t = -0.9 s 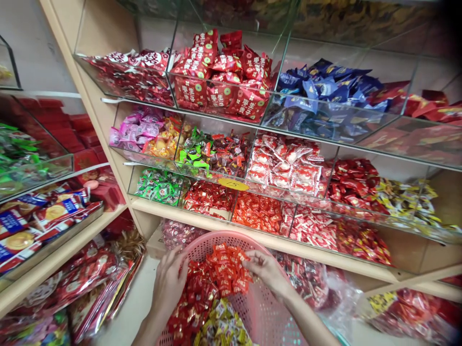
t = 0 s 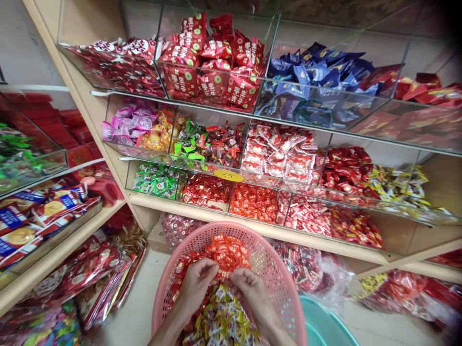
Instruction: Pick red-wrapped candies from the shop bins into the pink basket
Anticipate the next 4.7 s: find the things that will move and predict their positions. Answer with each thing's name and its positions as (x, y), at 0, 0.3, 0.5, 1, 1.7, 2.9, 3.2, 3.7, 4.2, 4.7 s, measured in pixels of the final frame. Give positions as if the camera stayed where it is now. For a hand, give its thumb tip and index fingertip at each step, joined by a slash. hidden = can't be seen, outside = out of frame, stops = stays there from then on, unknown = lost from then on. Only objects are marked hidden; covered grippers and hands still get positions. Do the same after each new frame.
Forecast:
red-orange wrapped candy: (224, 275) (226, 278) (229, 277) (238, 285) (237, 290) (240, 271) (240, 267) hidden hidden hidden
left hand: (219, 266)/(220, 272) (219, 269)/(219, 278) (223, 269)/(222, 276) (234, 283)/(234, 283) (232, 279)/(233, 286) (173, 244)/(173, 237) (177, 244)/(176, 237) (178, 247)/(177, 241) (177, 248)/(178, 244) (211, 247)/(214, 243)
right hand: (232, 273)/(231, 280) (235, 278)/(233, 287) (239, 278)/(236, 285) (245, 285)/(246, 287) (244, 296)/(243, 302) unknown

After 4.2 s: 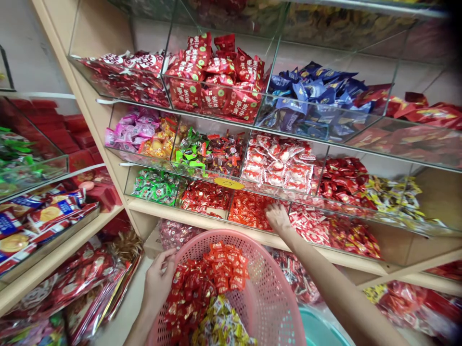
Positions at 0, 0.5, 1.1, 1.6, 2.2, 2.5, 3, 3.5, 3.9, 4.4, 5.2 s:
red-orange wrapped candy: hidden (237, 252) (222, 264) (221, 279) (234, 249) (227, 246) hidden hidden hidden hidden hidden
red-orange wrapped candy: hidden hidden hidden hidden hidden hidden hidden (237, 214) (247, 213) (221, 265) (224, 273)
left hand: (175, 257)/(176, 252) (210, 256)/(213, 252) (216, 262)/(218, 264) (214, 271)/(216, 278) (177, 258)/(178, 252) (175, 258)/(176, 252) (176, 256)/(176, 250) (176, 258)/(176, 252) (181, 258)/(182, 251) (218, 262)/(219, 260) (217, 270)/(217, 276)

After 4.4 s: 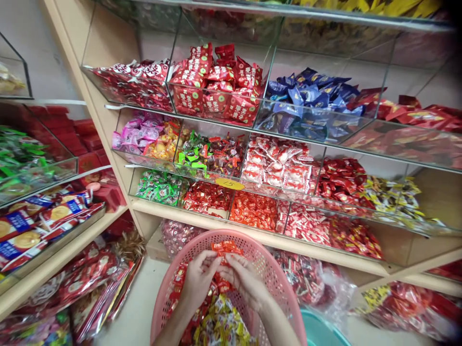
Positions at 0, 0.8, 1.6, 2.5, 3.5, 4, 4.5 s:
red-orange wrapped candy: (223, 262) (226, 270) (244, 280) (246, 271) (248, 268) hidden hidden
left hand: (220, 259)/(221, 257) (219, 267)/(219, 274) (219, 275)/(220, 280) (189, 260)/(191, 260) (179, 254)/(180, 252) (183, 260)/(183, 253) (183, 260)/(184, 253)
right hand: (229, 257)/(226, 257) (235, 275)/(235, 277) (248, 284)/(248, 284) (251, 267)/(253, 268) (250, 258)/(255, 268) (263, 219)/(262, 218) (265, 219)/(265, 218)

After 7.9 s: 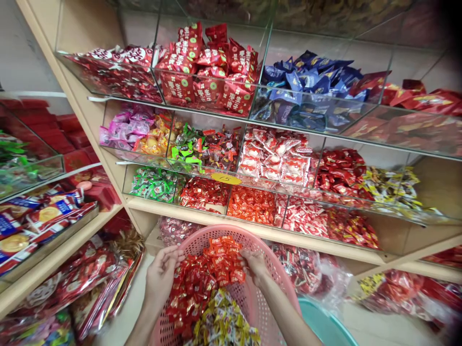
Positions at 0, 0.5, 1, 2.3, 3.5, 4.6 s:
red-orange wrapped candy: hidden hidden hidden hidden (222, 277) (227, 252)
left hand: (179, 253)/(178, 249) (178, 254)/(177, 250) (176, 253)/(175, 249) (180, 258)/(180, 253) (215, 269)/(218, 273) (171, 256)/(171, 250)

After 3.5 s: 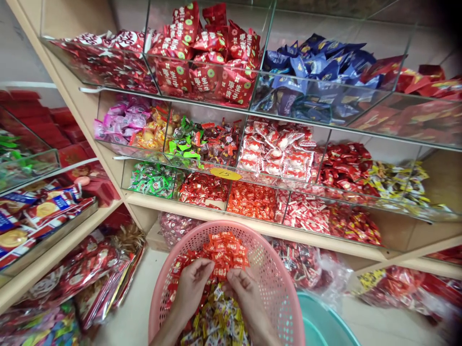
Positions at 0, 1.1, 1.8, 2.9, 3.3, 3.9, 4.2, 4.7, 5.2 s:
red-orange wrapped candy: (221, 273) (226, 247) (224, 246) hidden hidden hidden hidden hidden hidden
red-orange wrapped candy: hidden hidden hidden (256, 213) (261, 206) (226, 251) (223, 258) (225, 260) (227, 262)
left hand: (214, 265)/(216, 269) (169, 252)/(169, 246) (172, 251)/(173, 246) (173, 254)/(175, 249) (174, 254)/(175, 249) (224, 258)/(224, 253) (218, 261)/(221, 260) (219, 264)/(225, 266) (220, 262)/(222, 271)
right hand: (230, 274)/(227, 275) (230, 243)/(231, 248) (226, 240)/(229, 242) (255, 209)/(257, 214) (261, 202)/(260, 205) (237, 250)/(235, 252) (232, 260)/(229, 256) (232, 264)/(231, 260) (238, 262)/(236, 261)

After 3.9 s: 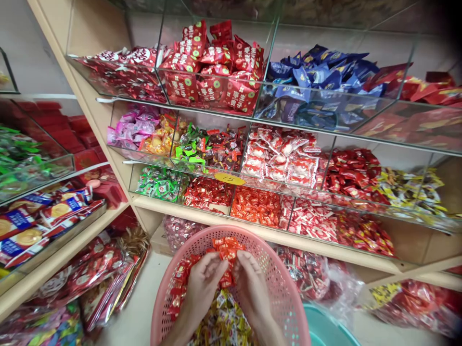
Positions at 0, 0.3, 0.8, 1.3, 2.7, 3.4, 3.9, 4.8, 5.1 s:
red-orange wrapped candy: (230, 257) (227, 263) (229, 265) (231, 267) (229, 278) (254, 260) (250, 259) (247, 256) hidden
left hand: (228, 263)/(228, 258) (222, 266)/(225, 265) (223, 269)/(228, 271) (224, 267)/(225, 277) (222, 276)/(224, 281) (186, 255)/(188, 250) (178, 254)/(179, 248) stops
right hand: (241, 255)/(239, 257) (236, 265)/(233, 262) (236, 270)/(235, 266) (242, 268)/(240, 267) (239, 277)/(237, 282) (260, 259)/(262, 263) (255, 254)/(258, 260) (250, 249)/(254, 261) (256, 240)/(257, 248)

